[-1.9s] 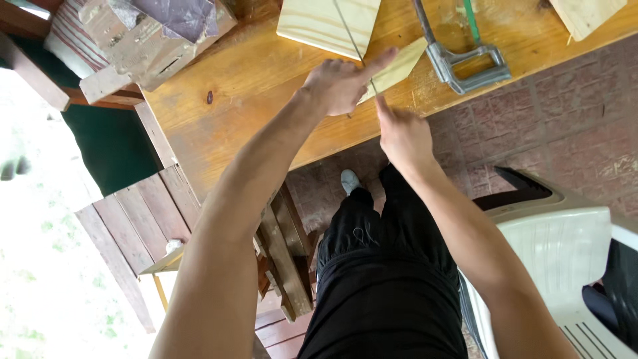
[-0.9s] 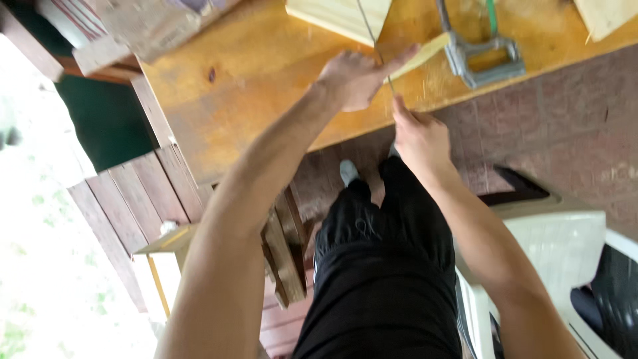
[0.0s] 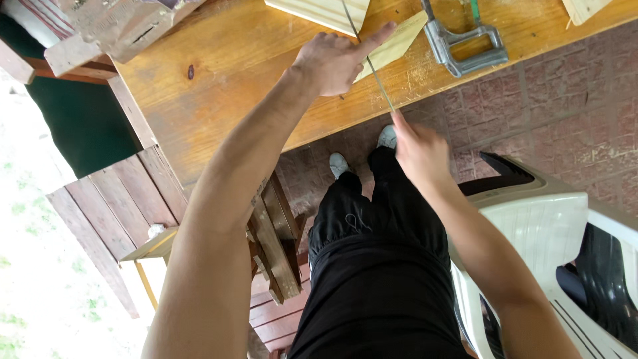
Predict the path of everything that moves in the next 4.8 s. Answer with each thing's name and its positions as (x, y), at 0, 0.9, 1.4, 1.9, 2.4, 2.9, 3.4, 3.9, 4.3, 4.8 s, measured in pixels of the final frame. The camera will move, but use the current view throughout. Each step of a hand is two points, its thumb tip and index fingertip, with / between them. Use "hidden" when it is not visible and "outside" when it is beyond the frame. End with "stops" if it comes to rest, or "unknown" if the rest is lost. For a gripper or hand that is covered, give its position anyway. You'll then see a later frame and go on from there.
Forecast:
thin loose hacksaw blade: (377, 79) (374, 73) (383, 83) (383, 86) (386, 81) (380, 74) (381, 73) (376, 62) (383, 77) (384, 80)
left hand: (355, 70)/(389, 26) (348, 72)/(392, 28) (342, 81)/(397, 34) (352, 77)/(391, 31) (349, 77)/(400, 34) (347, 74)/(397, 32) stops
right hand: (399, 132)/(393, 113) (386, 121)/(386, 104) (413, 139)/(402, 121) (424, 146)/(408, 126) (426, 143)/(408, 117) (415, 128)/(398, 104) (416, 123)/(397, 100) (399, 109)/(384, 80) (418, 132)/(399, 106) (421, 137)/(402, 112)

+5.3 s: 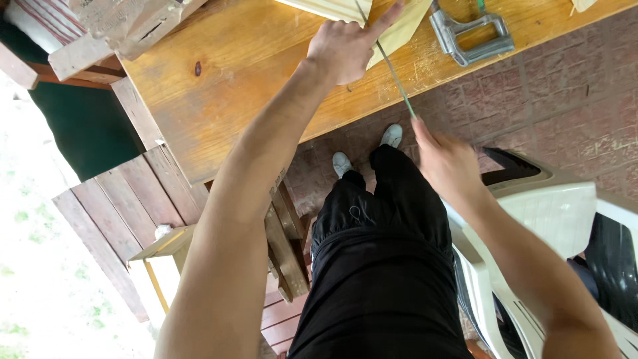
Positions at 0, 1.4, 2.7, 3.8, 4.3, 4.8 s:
small pale wooden board: (397, 32) (392, 27) (394, 3) (390, 16) (387, 20) (389, 25)
thin loose hacksaw blade: (396, 79) (411, 96) (374, 83) (372, 44) (368, 44) (381, 23)
left hand: (354, 55)/(399, 6) (357, 50)/outside (369, 1)/outside (362, 89)/(370, 51) (353, 84)/(361, 49) (373, 44)/(375, 33)
right hand: (425, 142)/(414, 122) (458, 157)/(442, 141) (407, 4)/outside (401, 19)/outside (396, 26)/(406, 14) (395, 36)/(403, 24)

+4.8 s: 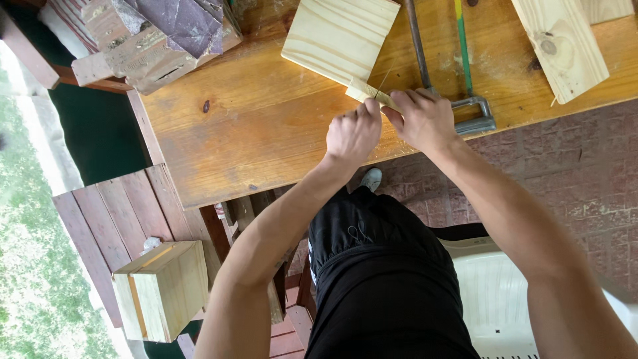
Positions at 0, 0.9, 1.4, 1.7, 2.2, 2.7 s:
thin loose hacksaw blade: (373, 101) (362, 125) (364, 117) (367, 110) (367, 108) (363, 116)
left hand: (364, 116)/(367, 107) (359, 136)/(357, 144) (363, 119)/(358, 140) (359, 132)/(364, 114) (353, 147)/(364, 114) (347, 147)/(364, 121)

